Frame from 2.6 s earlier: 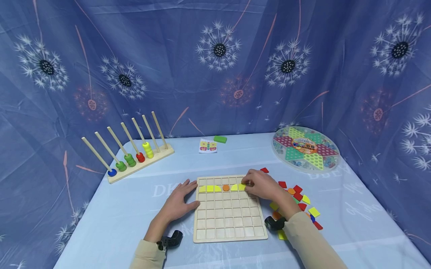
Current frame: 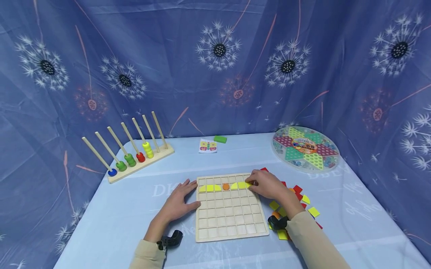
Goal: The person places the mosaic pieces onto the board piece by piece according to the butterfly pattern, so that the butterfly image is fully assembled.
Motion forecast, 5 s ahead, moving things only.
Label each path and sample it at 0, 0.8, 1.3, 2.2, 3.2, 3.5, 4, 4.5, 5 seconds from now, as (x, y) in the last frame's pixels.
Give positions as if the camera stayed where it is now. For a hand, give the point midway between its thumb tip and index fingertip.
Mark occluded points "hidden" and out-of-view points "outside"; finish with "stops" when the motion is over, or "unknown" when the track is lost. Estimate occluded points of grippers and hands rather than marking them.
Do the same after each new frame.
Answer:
yellow square tile: (275, 205) (275, 205) (275, 205) (270, 198) (268, 194) (262, 188) (227, 191) (210, 193) (204, 194)
yellow square tile: (283, 212) (283, 212) (283, 212) (276, 205) stops
left hand: (199, 194) (200, 203) (200, 204) (200, 204) (202, 201) stops
right hand: (247, 188) (265, 176) (272, 195) (271, 199) (267, 197) (260, 192) (226, 193) (208, 195) (202, 196)

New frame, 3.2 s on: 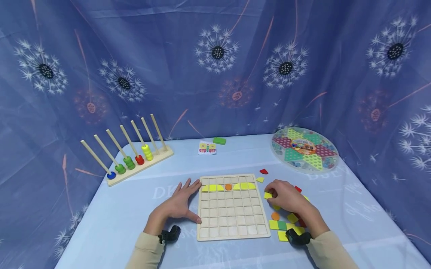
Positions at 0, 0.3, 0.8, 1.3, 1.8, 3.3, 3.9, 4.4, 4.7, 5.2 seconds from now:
yellow square tile: (268, 196) (261, 190) (227, 192) (209, 195) (203, 197) stops
orange round tile: (275, 216) (275, 216) (275, 216) (275, 216) (275, 216) (275, 215) (274, 209) (260, 198) (244, 195) (221, 193)
right hand: (267, 199) (260, 194) (225, 195) (208, 197) (202, 199) (269, 211) (273, 214) (259, 202) (242, 198) (220, 197)

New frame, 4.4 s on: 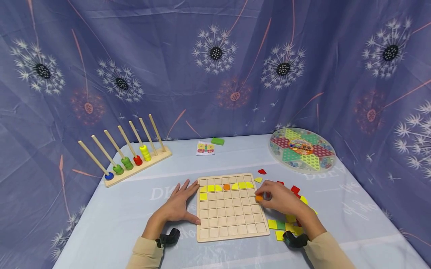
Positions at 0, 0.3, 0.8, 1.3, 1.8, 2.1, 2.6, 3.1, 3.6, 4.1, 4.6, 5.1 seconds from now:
orange round tile: (259, 198) (242, 195) (219, 193) (211, 196) stops
yellow square tile: (277, 206) (277, 206) (277, 206) (277, 206) (277, 206) (278, 206) (278, 206) (279, 204) (259, 195) (230, 192) (219, 196) (220, 195)
right hand: (258, 202) (241, 199) (218, 197) (209, 199) (221, 199) (243, 200) (274, 209) (279, 209) (259, 198) (230, 194) (219, 197) (226, 197)

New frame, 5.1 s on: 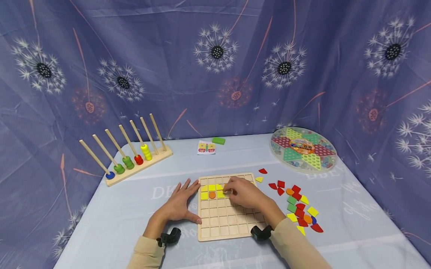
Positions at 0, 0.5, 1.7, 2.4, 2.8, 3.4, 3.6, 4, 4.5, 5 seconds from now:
green square tile: (292, 208) hidden hidden (294, 207) (292, 206) (288, 205) (286, 203) (280, 201) (252, 193) (232, 192)
right hand: (227, 196) (256, 197) (277, 218) (293, 210) (294, 210) (289, 208) (287, 207) (280, 205) (252, 196) (231, 194)

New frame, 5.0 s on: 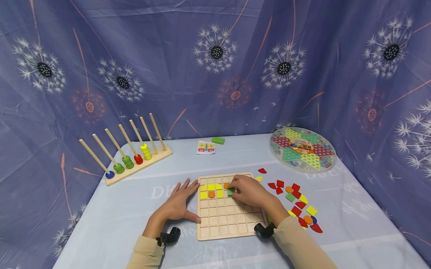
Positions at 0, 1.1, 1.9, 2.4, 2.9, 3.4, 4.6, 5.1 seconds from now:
yellow square tile: (272, 218) (272, 218) (272, 218) (272, 218) (272, 215) (267, 205) (255, 194) (239, 191)
right hand: (230, 194) (245, 191) (285, 191) (278, 213) (274, 220) (269, 210) (256, 198) (240, 194)

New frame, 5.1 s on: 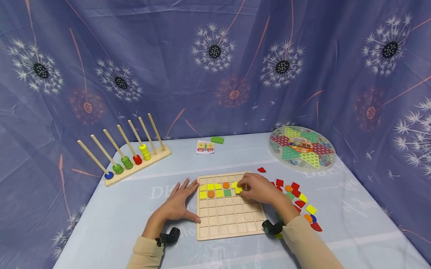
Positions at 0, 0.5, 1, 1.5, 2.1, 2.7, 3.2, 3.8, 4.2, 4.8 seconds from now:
orange round tile: (288, 188) (288, 188) (288, 188) (289, 188) (290, 188) (289, 190) (289, 190) (284, 187) (270, 186) (244, 191)
right hand: (239, 193) (235, 196) (251, 191) (280, 188) (290, 191) (288, 191) (289, 192) (283, 189) (269, 189) (244, 194)

